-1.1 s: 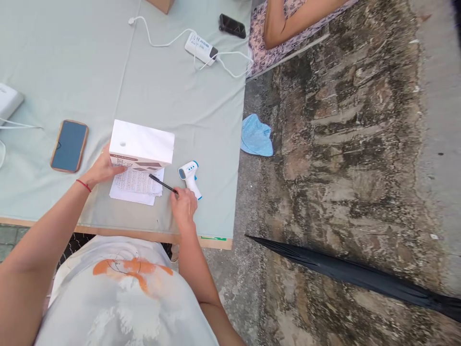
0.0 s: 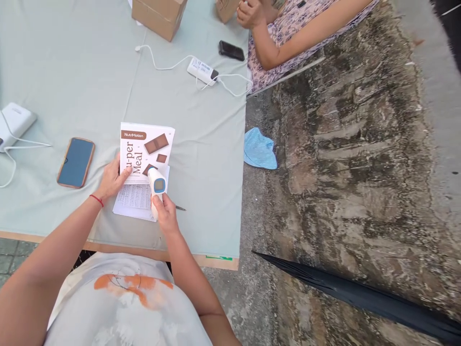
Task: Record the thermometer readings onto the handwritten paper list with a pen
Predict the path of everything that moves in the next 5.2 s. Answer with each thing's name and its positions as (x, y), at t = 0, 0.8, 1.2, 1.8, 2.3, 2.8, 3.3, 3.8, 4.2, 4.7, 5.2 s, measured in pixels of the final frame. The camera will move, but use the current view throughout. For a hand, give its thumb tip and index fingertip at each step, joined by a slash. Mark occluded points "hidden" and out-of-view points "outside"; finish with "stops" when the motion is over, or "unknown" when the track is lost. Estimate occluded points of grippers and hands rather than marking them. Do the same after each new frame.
black pen: (177, 207) (177, 207) (177, 207) (177, 207) (174, 208) (200, 230) (183, 224) stops
white and blue infrared thermometer: (157, 189) (153, 192) (182, 199) (194, 192) (198, 197) stops
white Super Meal box: (145, 154) (145, 153) (144, 153) (146, 157) (152, 161) stops
left hand: (131, 167)/(131, 164) (132, 168)/(133, 161) (132, 167)/(132, 160) (138, 183)/(129, 159) (132, 183)/(125, 167) (148, 213)/(153, 206) (149, 217)/(155, 211) stops
right hand: (153, 195)/(151, 201) (148, 197)/(148, 198) (171, 204)/(172, 202) (187, 197)/(197, 195) (175, 208)/(173, 207) (179, 211)/(178, 209) (161, 212)/(161, 214) stops

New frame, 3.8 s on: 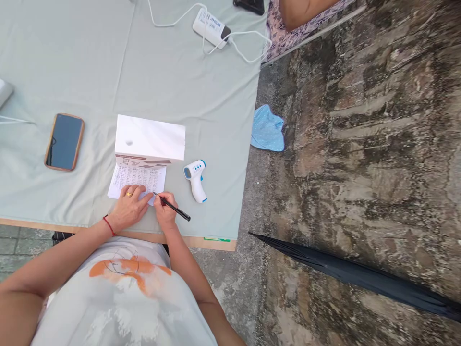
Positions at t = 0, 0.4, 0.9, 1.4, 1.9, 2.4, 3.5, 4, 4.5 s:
black pen: (174, 207) (173, 207) (175, 208) (174, 207) (175, 207) (175, 207) (156, 208) stops
white and blue infrared thermometer: (196, 179) (196, 179) (196, 179) (196, 179) (196, 179) (196, 179) (193, 175) (161, 172) (149, 172)
white Super Meal box: (150, 141) (150, 141) (150, 141) (150, 141) (150, 141) (150, 141) (148, 141) (141, 131) (142, 131)
left hand: (145, 202)/(152, 196) (145, 202)/(151, 196) (146, 202)/(151, 195) (146, 201)/(151, 195) (146, 201)/(151, 195) (145, 201)/(151, 195) (132, 162)/(122, 136) (123, 142)/(124, 146) (125, 150)/(124, 143)
right hand: (156, 196)/(157, 198) (157, 196)/(157, 198) (158, 196)/(158, 198) (158, 196)/(158, 198) (158, 196)/(159, 198) (160, 196)/(160, 198) (184, 187)/(195, 178) (164, 180)/(156, 183) (149, 174)/(145, 181)

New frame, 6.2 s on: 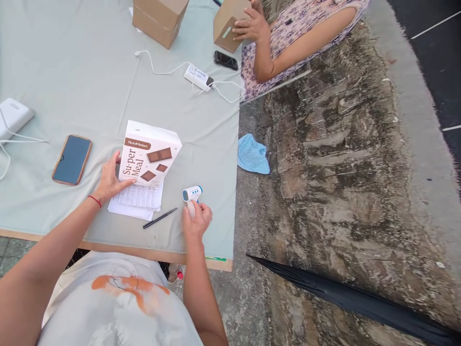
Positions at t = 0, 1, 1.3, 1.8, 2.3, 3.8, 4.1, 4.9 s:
black pen: (160, 218) (185, 228) (173, 224) (170, 223) (170, 224) (170, 225) (172, 226) (166, 233)
left hand: (136, 180)/(122, 152) (141, 212)/(149, 211) (142, 212)/(149, 211) (142, 213)/(149, 212) (142, 213)/(149, 212) (142, 212)/(148, 211) (142, 212)/(149, 211) (140, 212)/(145, 211)
right hand: (185, 207)/(188, 201) (166, 214)/(166, 214) (156, 213)/(155, 213) (155, 213)/(153, 216) (155, 214)/(154, 216) (157, 214)/(155, 216) (158, 214)/(156, 216) (167, 218)/(163, 210)

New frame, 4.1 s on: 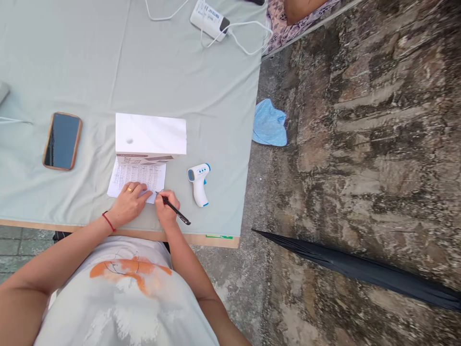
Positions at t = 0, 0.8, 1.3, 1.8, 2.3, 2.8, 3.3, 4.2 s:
black pen: (174, 209) (168, 216) (151, 204) stops
white and blue infrared thermometer: (199, 182) (199, 182) (193, 176) (178, 165) (144, 154) (146, 155) (144, 155) (184, 165)
white Super Meal box: (150, 137) (150, 137) (143, 142) (134, 121) stops
handwritten paper sheets: (137, 179) (135, 179) (126, 181) stops
left hand: (142, 195)/(150, 194) (141, 195)/(146, 194) (123, 164)/(113, 138) (117, 138)/(115, 125) (118, 141)/(114, 126) (119, 142)/(113, 126) (121, 143)/(114, 125) (123, 146)/(111, 119)
right hand: (160, 196)/(158, 198) (169, 200)/(164, 192) (180, 189)/(186, 180) (175, 165)/(171, 172) (143, 156)/(144, 166) (144, 157)/(143, 165) (139, 158)/(140, 162) (177, 175)/(186, 166)

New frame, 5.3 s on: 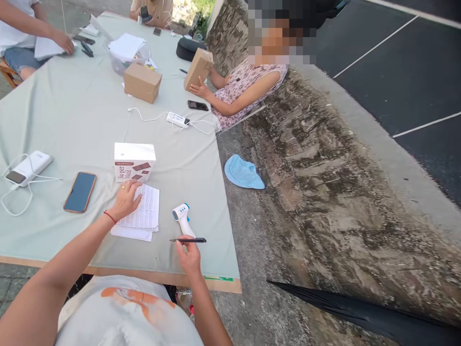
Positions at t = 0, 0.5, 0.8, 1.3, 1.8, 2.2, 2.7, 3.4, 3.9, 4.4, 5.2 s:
black pen: (188, 240) (186, 249) (181, 241) (174, 214) (167, 209) (166, 208) (169, 206) (184, 184) (165, 215) (163, 216) (173, 211)
handwritten paper sheets: (137, 212) (136, 215) (132, 224) (128, 228) (127, 227) (128, 226) (129, 226) (129, 226) (133, 230) (131, 228) (135, 229)
left hand: (139, 193)/(139, 184) (151, 209)/(152, 193) (147, 217)/(148, 199) (141, 221)/(143, 204) (140, 220)/(142, 202) (142, 219)/(143, 203) (143, 219)/(143, 203) (144, 218)/(143, 202) (148, 225)/(147, 207) stops
right hand: (177, 241)/(176, 242) (175, 239)/(171, 236) (169, 232)/(166, 229) (160, 206)/(160, 205) (154, 201)/(153, 202) (154, 201)/(153, 202) (157, 199)/(156, 200) (176, 168)/(171, 168) (159, 202)/(157, 203) (158, 205)/(156, 204) unknown

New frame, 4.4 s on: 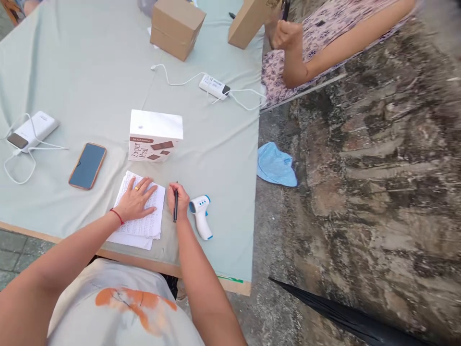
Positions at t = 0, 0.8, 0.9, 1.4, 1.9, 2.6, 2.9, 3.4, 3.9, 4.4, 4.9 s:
black pen: (176, 203) (192, 209) (194, 210) (196, 206) (192, 205) (194, 205) (192, 205) (195, 207) (193, 207) (197, 207) (199, 208)
handwritten paper sheets: (138, 210) (142, 212) (142, 208) (145, 205) stops
left hand: (155, 207)/(156, 188) (159, 210)/(160, 190) (160, 211)/(161, 191) (162, 212)/(165, 190) stops

